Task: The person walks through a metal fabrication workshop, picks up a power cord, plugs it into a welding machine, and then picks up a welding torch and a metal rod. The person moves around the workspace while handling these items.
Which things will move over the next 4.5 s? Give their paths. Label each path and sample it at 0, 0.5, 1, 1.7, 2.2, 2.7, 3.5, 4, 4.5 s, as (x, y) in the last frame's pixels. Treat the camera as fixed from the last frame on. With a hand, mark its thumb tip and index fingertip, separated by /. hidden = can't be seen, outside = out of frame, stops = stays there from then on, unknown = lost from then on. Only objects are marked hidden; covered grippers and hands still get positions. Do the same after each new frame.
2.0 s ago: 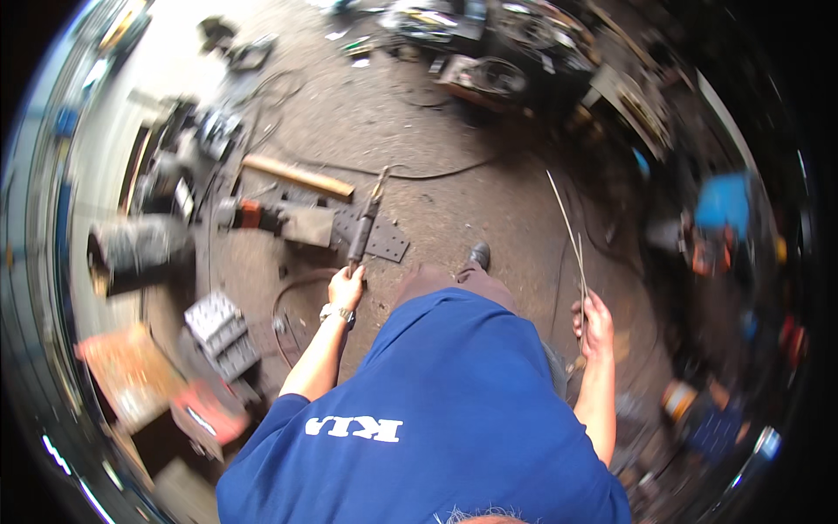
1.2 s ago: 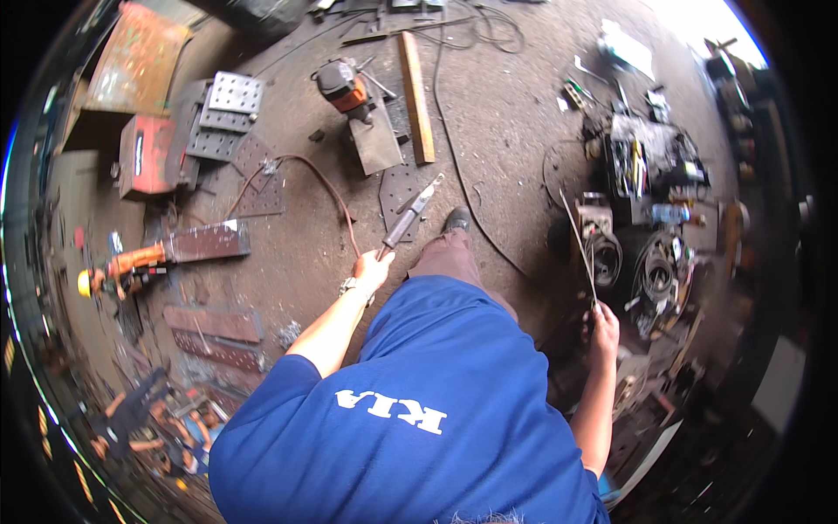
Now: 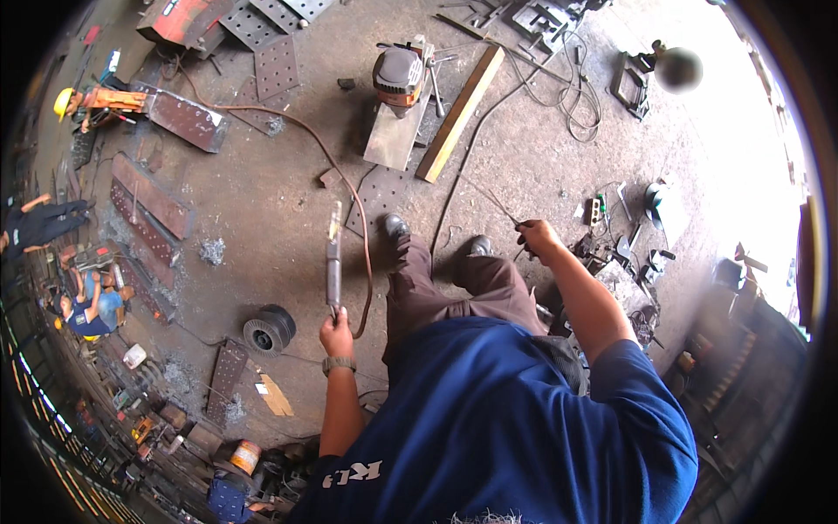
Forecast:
welding electrode holder with cable: (334, 262) (269, 187) (365, 167) (385, 161) (413, 197) (486, 188) (463, 196) (458, 192) (465, 193)
bunch of long welding rods: (495, 203) (469, 155) (448, 135) (428, 122) (436, 121) stops
short welding rod: hidden hidden (402, 225) (419, 216) (467, 243) (449, 217) (411, 165) (409, 154) (420, 159)
left hand: (340, 307)/(344, 315) (274, 220)/(286, 218) (356, 215)/(367, 211) (382, 208)/(392, 205) (450, 228)/(453, 230) (467, 228)/(468, 231) (388, 171)/(391, 164) (397, 158)/(398, 154) (425, 173)/(423, 167)
right hand: (520, 226)/(517, 229) (485, 189)/(484, 190) (464, 165)/(460, 166) (434, 134)/(435, 127) (424, 186)/(432, 184) (476, 178)/(475, 173) (463, 201)/(455, 190) (458, 197)/(452, 188) (463, 196)/(457, 182)

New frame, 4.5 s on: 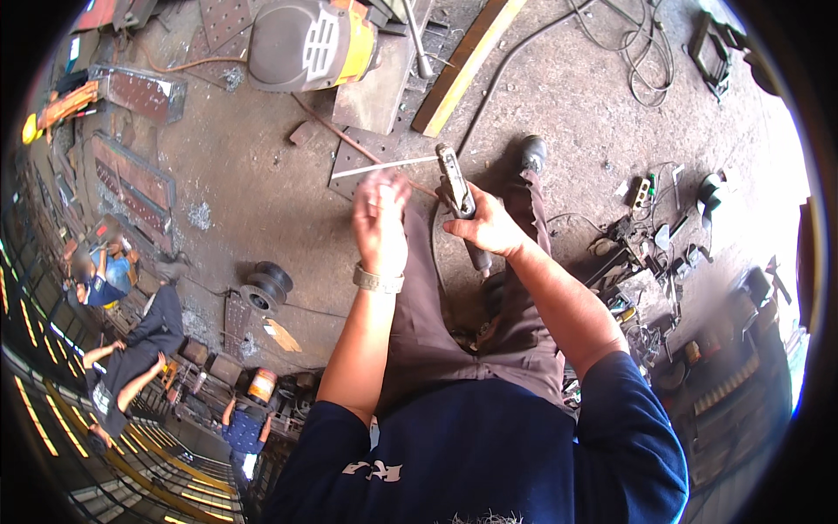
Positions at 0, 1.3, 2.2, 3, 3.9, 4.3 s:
welding electrode holder with cable: (462, 203) (531, 108) (551, 110) stops
short welding rod: (385, 165) (526, 67) (679, 192) hidden hidden hidden
left hand: (392, 192)/(391, 176) (519, 160)/(507, 156) (699, 115)/(679, 111) (639, 108)/(622, 88) (753, 269)/(749, 265) (724, 238)/(722, 233)
right hand: (451, 227)/(449, 192) (600, 285)/(595, 278) (598, 285)/(604, 278) (615, 376)/(617, 371) (663, 297)/(654, 288) (679, 269)/(685, 255)

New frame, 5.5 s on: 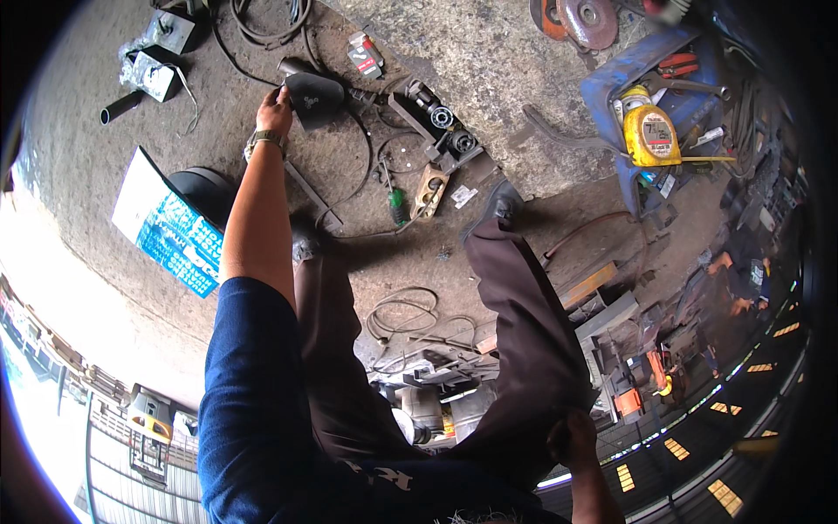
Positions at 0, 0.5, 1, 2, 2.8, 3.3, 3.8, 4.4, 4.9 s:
dark triangular metal plate: (314, 98) (290, 141) outside (712, 419) (687, 388) (659, 379) (630, 337) (617, 318) (617, 322)
left hand: (286, 86)/(281, 88) (280, 134)/(273, 134) (268, 463)/(272, 433) (719, 360)/(722, 345) (687, 345)/(686, 339) (654, 339)/(652, 333) (613, 304)/(613, 298) (595, 289)/(592, 285) (589, 295)/(585, 294)
right hand: (574, 412)/(557, 409) (550, 408)/(534, 402) (496, 475)/(497, 455) (493, 475)/(485, 466) (479, 487)/(464, 474) (484, 466)/(477, 459) (482, 486)/(468, 477) (510, 455)/(499, 449) (518, 450)/(508, 443)

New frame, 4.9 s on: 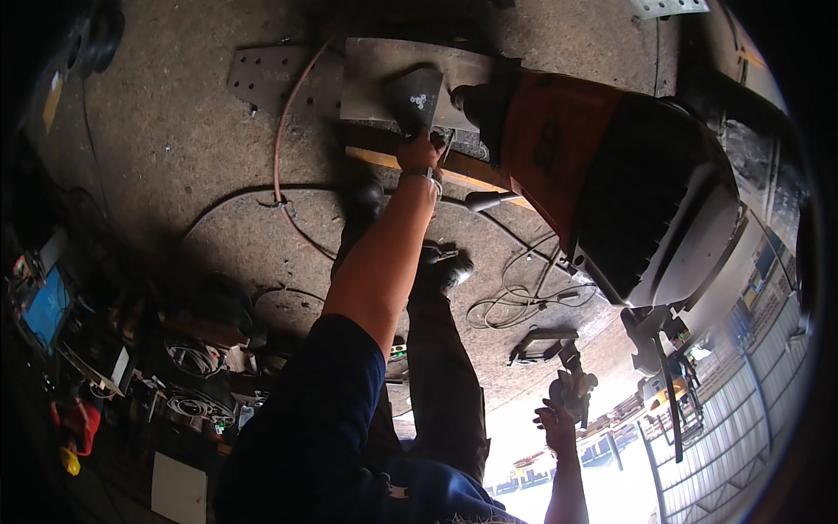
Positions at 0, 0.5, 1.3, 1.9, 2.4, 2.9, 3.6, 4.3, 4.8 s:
left hand: (422, 128)/(426, 131) (429, 115)/(436, 121) (429, 122)/(432, 126) (313, 299)/(312, 296) (330, 362)/(331, 355) (292, 349)/(286, 343) (303, 360)/(304, 349) (321, 356)/(319, 344) (319, 368)/(314, 356)
right hand: (542, 413)/(543, 401) (542, 409)/(543, 396) (558, 398)/(558, 383) (557, 390)/(559, 378) (568, 397)/(574, 381) (575, 395)/(581, 380) (567, 400)/(572, 386) (577, 401)/(582, 386) (569, 397)/(575, 382)

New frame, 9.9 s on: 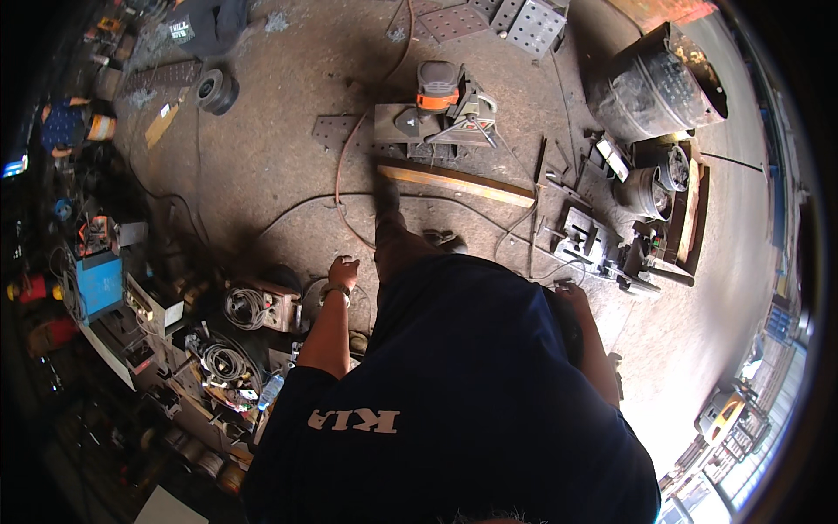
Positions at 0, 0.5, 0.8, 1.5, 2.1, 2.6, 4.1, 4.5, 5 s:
left hand: (357, 259)/(350, 259) (348, 254)/(347, 254) (348, 255)/(346, 256) (339, 257)/(339, 259) (334, 270)/(333, 272) (292, 182)/(292, 186) (303, 187)/(301, 190) (298, 175)/(298, 175) (297, 172)/(295, 173)
right hand: (554, 287)/(559, 284) (546, 297)/(548, 291) (542, 298)/(544, 289) (538, 285)/(540, 278) (540, 243)/(542, 238) (515, 267)/(520, 265) (498, 270)/(507, 265) (484, 268)/(493, 265) (479, 292)/(487, 289)

